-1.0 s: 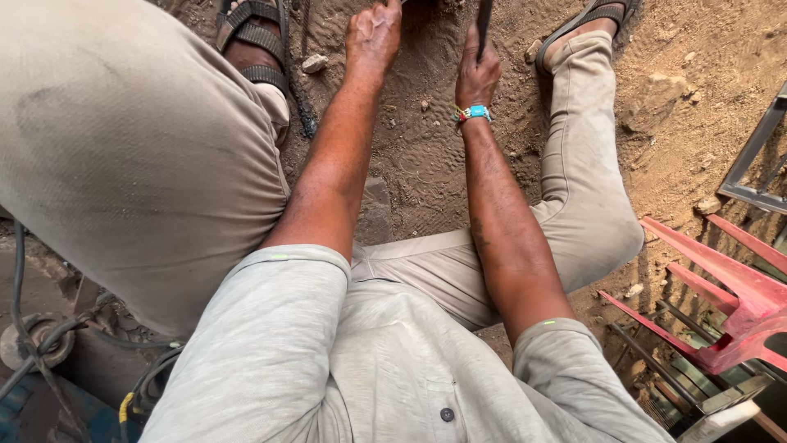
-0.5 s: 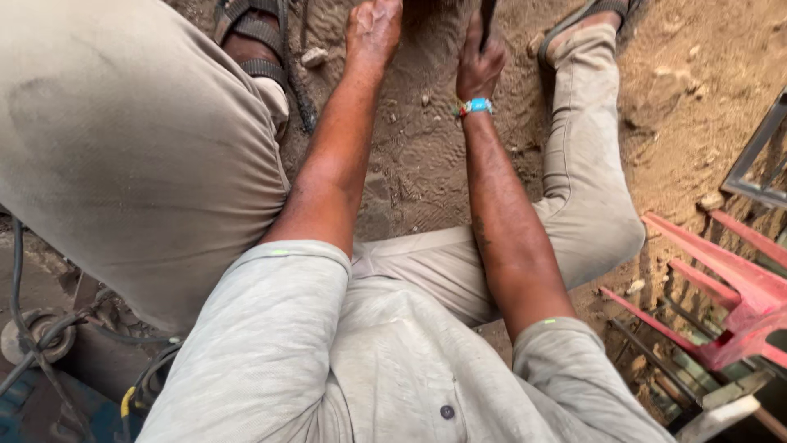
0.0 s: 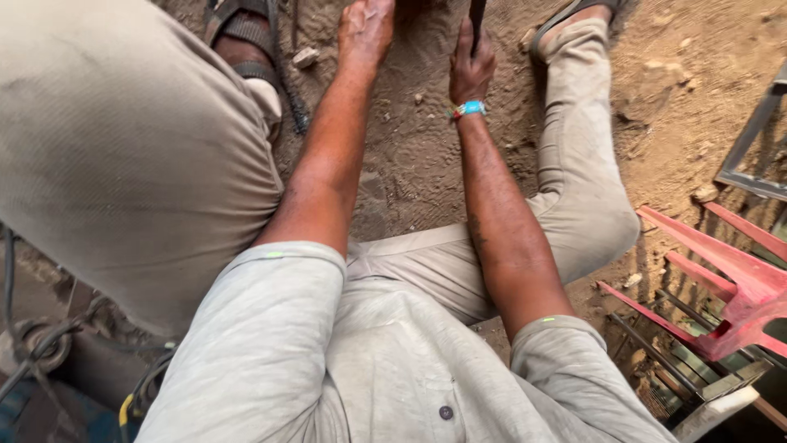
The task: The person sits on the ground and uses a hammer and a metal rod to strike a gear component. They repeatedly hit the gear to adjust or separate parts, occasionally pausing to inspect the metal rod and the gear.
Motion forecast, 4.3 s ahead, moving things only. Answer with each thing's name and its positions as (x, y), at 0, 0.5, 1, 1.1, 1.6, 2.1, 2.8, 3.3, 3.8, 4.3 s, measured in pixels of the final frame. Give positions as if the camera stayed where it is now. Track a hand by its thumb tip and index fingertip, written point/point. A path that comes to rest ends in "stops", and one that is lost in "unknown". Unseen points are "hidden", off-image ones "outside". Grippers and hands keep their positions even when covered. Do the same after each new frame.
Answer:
hammer with dark metal handle: (476, 20) (483, 17) (477, 21) (480, 23) (454, 27) (467, 16) (512, 24) (496, 31) (474, 32) (463, 33)
dark metal rod: hidden hidden (399, 5) (399, 8) (399, 3) (395, 4) (415, 27) (424, 32) (395, 20) hidden
left hand: outside outside/(382, 6) (396, 8)/(389, 9) (395, 9)/(388, 6) (391, 9)/(385, 7) outside outside/(433, 28) (448, 1)/(443, 34) (404, 20)/(392, 24) (395, 16)/(389, 16)
right hand: (467, 24)/(459, 40) (475, 14)/(465, 41) (469, 27)/(460, 35) (470, 29)/(462, 32) (448, 37)/(449, 53) (466, 16)/(450, 42) (514, 24)/(482, 44) (504, 23)/(475, 44) (477, 20)/(455, 43) (457, 19)/(449, 30)

